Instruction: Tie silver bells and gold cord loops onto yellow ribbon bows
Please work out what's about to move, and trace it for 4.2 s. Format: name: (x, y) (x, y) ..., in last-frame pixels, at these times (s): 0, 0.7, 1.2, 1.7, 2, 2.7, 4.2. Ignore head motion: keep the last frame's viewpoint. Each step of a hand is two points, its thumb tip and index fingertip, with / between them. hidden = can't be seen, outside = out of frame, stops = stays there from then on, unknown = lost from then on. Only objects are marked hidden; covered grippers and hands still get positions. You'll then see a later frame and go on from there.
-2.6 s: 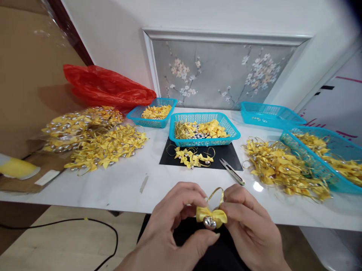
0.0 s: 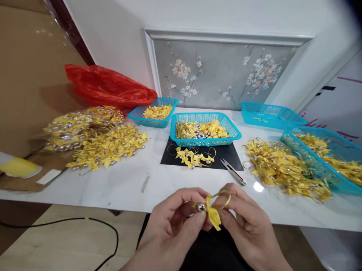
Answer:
yellow ribbon bow with silver bells and gold loop: (210, 210) (210, 208) (209, 206) (208, 209) (207, 215) (202, 212) (193, 203)
left hand: (209, 209)/(211, 209) (207, 203)/(209, 203) (207, 203)/(207, 200) (209, 213)/(210, 202) (214, 223)/(216, 201) (209, 218)/(211, 212) (196, 209)/(192, 194)
right hand: (218, 209)/(208, 211) (218, 205)/(216, 219) (218, 205)/(212, 215) (219, 206)/(216, 218) (216, 208)/(217, 223) (224, 208)/(214, 204) (250, 205)/(242, 202)

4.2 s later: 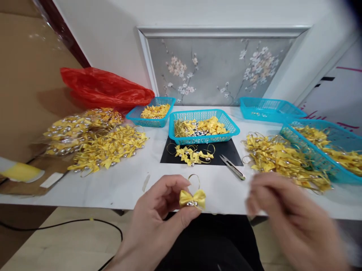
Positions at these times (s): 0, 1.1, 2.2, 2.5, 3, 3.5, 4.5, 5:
left hand: (196, 205)/(191, 190) (199, 202)/(193, 191) (198, 205)/(195, 194) (195, 203)/(196, 192) (196, 202)/(198, 199) (196, 203)/(198, 200) (194, 202)/(199, 199) (198, 204)/(194, 195)
right hand: (248, 199)/(240, 196) (230, 207)/(215, 209) (224, 205)/(212, 203) (223, 203)/(212, 201) (226, 206)/(212, 203) (226, 205)/(212, 202) (218, 204)/(208, 210) (219, 204)/(211, 208)

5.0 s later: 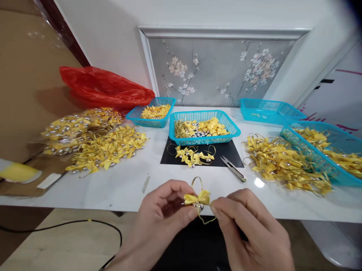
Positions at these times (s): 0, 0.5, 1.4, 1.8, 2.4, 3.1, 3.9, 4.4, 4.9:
yellow ribbon bow with silver bells and gold loop: (197, 199) (199, 199) (200, 201) (203, 203) (204, 203) (213, 221) (211, 220) (212, 221) (208, 218)
left hand: (199, 207)/(195, 198) (203, 208)/(196, 201) (200, 207)/(202, 206) (192, 203)/(203, 205) (187, 211)/(206, 216) (203, 239)/(186, 208) (209, 222)/(202, 222) (210, 225)/(204, 231) (201, 218)/(203, 211)
right hand: (221, 208)/(213, 211) (224, 204)/(213, 204) (220, 206)/(210, 208) (221, 209)/(213, 214) (220, 207)/(212, 217) (223, 208)/(217, 220) (213, 211)/(212, 228) (215, 213)/(207, 225) (216, 209)/(207, 222)

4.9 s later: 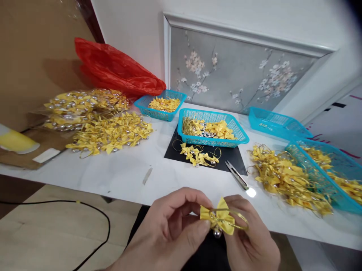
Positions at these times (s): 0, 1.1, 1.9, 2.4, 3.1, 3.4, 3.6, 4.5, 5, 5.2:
yellow ribbon bow with silver bells and gold loop: (218, 219) (213, 200) (210, 202) (213, 201) (214, 205) (211, 207) (218, 207) (221, 202) stops
left hand: (214, 219)/(218, 212) (214, 202)/(208, 192) (205, 190)/(200, 176) (208, 188)/(206, 182) (214, 199)/(206, 199) (213, 201)/(206, 199) (216, 198)/(203, 196) (215, 197)/(226, 213) (221, 188)/(221, 208) (226, 199)/(223, 209)
right hand: (223, 211)/(216, 223) (228, 209)/(223, 211) (235, 209)/(227, 204) (227, 211)/(224, 204) (224, 209)/(211, 214) (217, 211)/(205, 220) (224, 210)/(222, 204) (237, 200)/(230, 206) (237, 200)/(233, 209) (232, 199)/(231, 207)

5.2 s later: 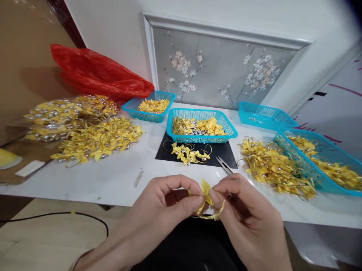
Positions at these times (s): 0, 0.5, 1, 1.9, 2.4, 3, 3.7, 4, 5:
yellow ribbon bow with silver bells and gold loop: (205, 197) (197, 192) (192, 186) (193, 180) (187, 171) (189, 183) (187, 184) (188, 185) (200, 184)
sewing needle with thread: hidden hidden (203, 189) (205, 190) (207, 189) (209, 188) (207, 182) (210, 180) (212, 186)
left hand: (208, 196)/(205, 205) (198, 191)/(192, 188) (190, 191)/(186, 181) (195, 182)/(188, 178) (185, 173)/(181, 173) (184, 186)/(186, 177) (176, 189)/(181, 176) (177, 189)/(182, 176) (202, 184)/(200, 193)
right hand: (214, 195)/(212, 202) (230, 202)/(224, 185) (223, 193)/(208, 193) (222, 195)/(212, 200) (242, 220)/(242, 207) (232, 188)/(219, 189) (225, 183)/(210, 187) (231, 179)/(212, 186) (230, 184)/(215, 193)

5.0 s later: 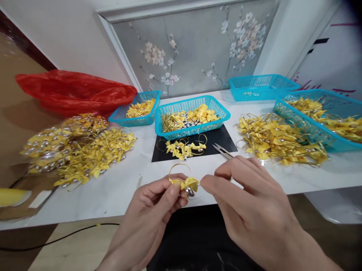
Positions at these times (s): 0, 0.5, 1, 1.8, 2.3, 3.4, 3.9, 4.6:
yellow ribbon bow with silver bells and gold loop: (187, 185) (184, 189) (189, 172) (195, 185) (198, 189) (195, 189) (197, 196) (195, 196)
left hand: (187, 185)/(189, 194) (185, 185)/(190, 193) (185, 173)/(192, 175) (188, 193)/(194, 182) (195, 193)/(196, 193) (189, 193)/(193, 202) (194, 199)/(191, 204) (193, 197)/(188, 201)
right hand: (217, 179)/(204, 191) (214, 180)/(201, 192) (210, 171)/(199, 178) (216, 187)/(207, 189) (215, 188)/(207, 193) (214, 195)/(203, 200) (212, 196)/(201, 202) (207, 195)/(199, 202)

